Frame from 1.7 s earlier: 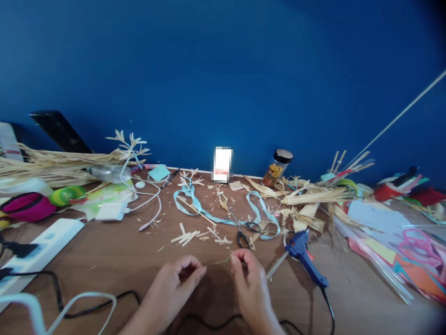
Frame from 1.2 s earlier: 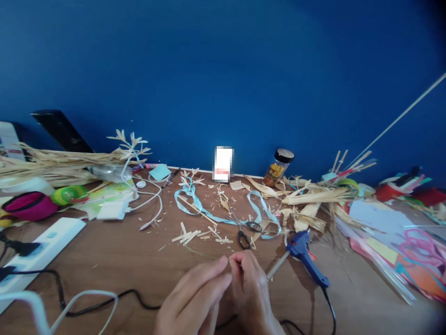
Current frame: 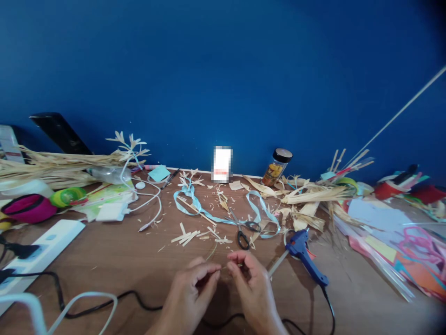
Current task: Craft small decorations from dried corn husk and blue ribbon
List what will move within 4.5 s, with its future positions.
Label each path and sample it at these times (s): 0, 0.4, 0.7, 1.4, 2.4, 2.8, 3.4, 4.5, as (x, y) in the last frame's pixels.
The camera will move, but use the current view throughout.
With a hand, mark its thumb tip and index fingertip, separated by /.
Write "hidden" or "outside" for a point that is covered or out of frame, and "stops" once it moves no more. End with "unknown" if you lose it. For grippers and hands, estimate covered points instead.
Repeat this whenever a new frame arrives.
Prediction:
long thin corn husk strip: (222, 266) (219, 272) (220, 274) (219, 273) (222, 279) (229, 271) (235, 273) (228, 236)
left hand: (219, 273)/(227, 270) (217, 276)/(223, 283) (217, 277)/(221, 285) (216, 276)/(222, 283) (215, 281)/(223, 281) (219, 274)/(224, 276) (234, 276)/(234, 274) (227, 237)/(231, 234)
right hand: (232, 263)/(229, 258) (229, 273)/(222, 278) (230, 273)/(224, 280) (230, 275)/(224, 279) (234, 276)/(230, 284) (243, 269)/(240, 276) (237, 274)/(237, 280) (233, 237)/(226, 233)

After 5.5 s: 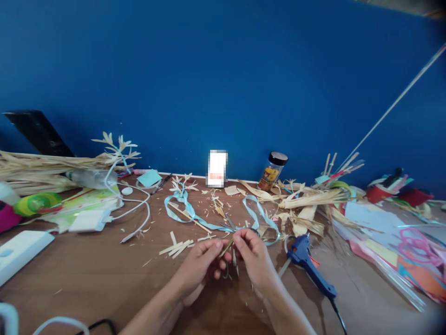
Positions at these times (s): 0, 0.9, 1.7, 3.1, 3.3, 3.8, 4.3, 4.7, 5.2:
left hand: (224, 242)/(232, 244) (226, 247)/(223, 257) (221, 243)/(226, 239) (226, 246)/(224, 257) (226, 247)/(224, 257) (224, 246)/(227, 249) (225, 248)/(229, 249) (223, 247)/(226, 251) (224, 247)/(227, 248)
right hand: (236, 235)/(234, 241) (229, 243)/(227, 244) (231, 240)/(232, 244) (228, 242)/(227, 240) stops

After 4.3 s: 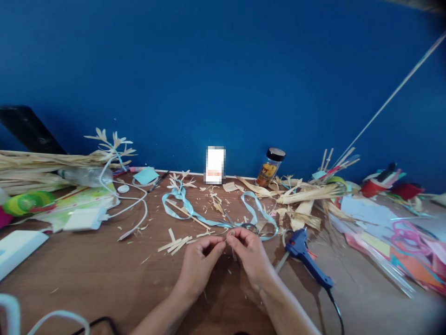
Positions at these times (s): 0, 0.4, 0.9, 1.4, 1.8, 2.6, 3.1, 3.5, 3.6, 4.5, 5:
black-handled scissors: (237, 226) (237, 226) (237, 226) (237, 226) (237, 226) (236, 227) (256, 206) (285, 186) (287, 186) (284, 169) (273, 166)
curved corn husk leaf: hidden hidden hidden hidden hidden hidden (267, 234) (272, 241) (280, 247) stops
left hand: (224, 243)/(228, 244) (222, 242)/(225, 246) (223, 242)/(226, 243) (220, 239)/(222, 243) stops
right hand: (228, 235)/(229, 240) (226, 236)/(227, 242) (227, 236)/(228, 242) (227, 235)/(227, 234) (265, 221)/(263, 214) (253, 227)/(246, 225) (253, 221)/(249, 211) (272, 201)/(273, 193) (278, 199)/(279, 188) (283, 186)/(274, 187) (280, 179)/(272, 180)

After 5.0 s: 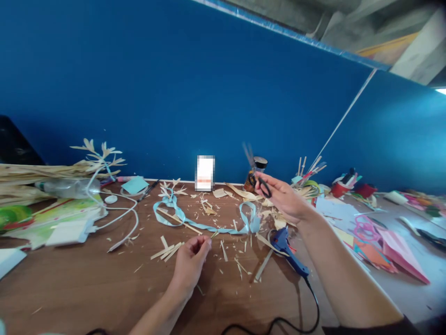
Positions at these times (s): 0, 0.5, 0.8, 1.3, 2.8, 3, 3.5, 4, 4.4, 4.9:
black-handled scissors: (255, 174) (256, 174) (230, 228) (221, 245) (223, 259) (222, 258) (222, 259) (223, 259) (224, 259) (225, 255)
long thin corn husk strip: (213, 236) (212, 237) (209, 236) (196, 228) (209, 236) (209, 237) (209, 237) (209, 237) (210, 237) (203, 245)
left hand: (212, 240)/(211, 244) (212, 239)/(211, 244) (209, 237)/(208, 242) (196, 229)/(198, 232) (206, 238)/(207, 242) (206, 237)/(207, 242) (208, 237)/(208, 243) (207, 237)/(208, 243) (208, 237)/(208, 243) (206, 235)/(209, 233)
right hand: (261, 184)/(255, 186) (256, 188)/(248, 188) (234, 237)/(232, 231) (220, 250)/(216, 237) (219, 271)/(216, 264) (219, 271)/(215, 261) (219, 270)/(215, 262) (218, 269)/(218, 264) (219, 265)/(219, 265) (230, 267)/(234, 262)

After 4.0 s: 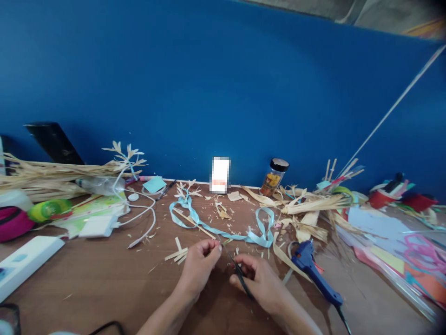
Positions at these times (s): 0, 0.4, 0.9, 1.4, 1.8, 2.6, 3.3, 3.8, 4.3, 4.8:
black-handled scissors: (237, 269) (239, 269) (239, 266) (240, 280) (233, 275) stops
long thin corn husk strip: (223, 244) (224, 244) (217, 253) (221, 250) (225, 248) hidden hidden hidden hidden hidden
curved corn husk leaf: (283, 257) (283, 257) (283, 257) (283, 257) (283, 257) (283, 257) hidden hidden hidden (294, 247)
left hand: (221, 244)/(222, 250) (222, 244)/(222, 250) (220, 243)/(223, 240) (220, 243)/(220, 231) (228, 250)/(228, 234) (240, 265)/(244, 254) unknown
right hand: (232, 281)/(232, 275) (233, 277)/(233, 276) (245, 280)/(250, 275) (258, 301)/(253, 289) (238, 251)/(234, 243) (248, 185)/(247, 188) (218, 205)/(215, 208) (211, 207)/(209, 208) (215, 214)/(212, 211) (226, 213)/(220, 212)

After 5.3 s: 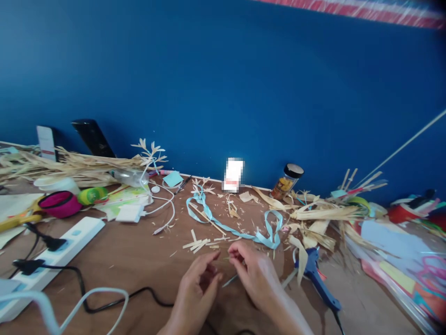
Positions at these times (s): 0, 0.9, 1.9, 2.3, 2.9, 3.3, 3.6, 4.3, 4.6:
small corn husk piece: (227, 257) (226, 275) (226, 283) (223, 277) hidden hidden hidden hidden hidden
short flat corn husk strip: hidden hidden hidden hidden hidden (216, 249) (227, 262) (224, 279) (226, 278)
left hand: (219, 272)/(221, 255) (223, 275)/(225, 280) (224, 285)/(221, 297) (214, 274)/(219, 281) (189, 245)/(191, 248) (213, 255)/(211, 264) (225, 268)/(224, 274) (228, 269)/(226, 279) (227, 265)/(227, 271)
right hand: (236, 258)/(230, 255) (232, 276)/(226, 277) (234, 283)/(230, 288) (230, 270)/(226, 277) (232, 237)/(229, 240) (229, 243)/(223, 243) (233, 257)/(231, 265) (233, 264)/(229, 270) (234, 266)/(231, 272)

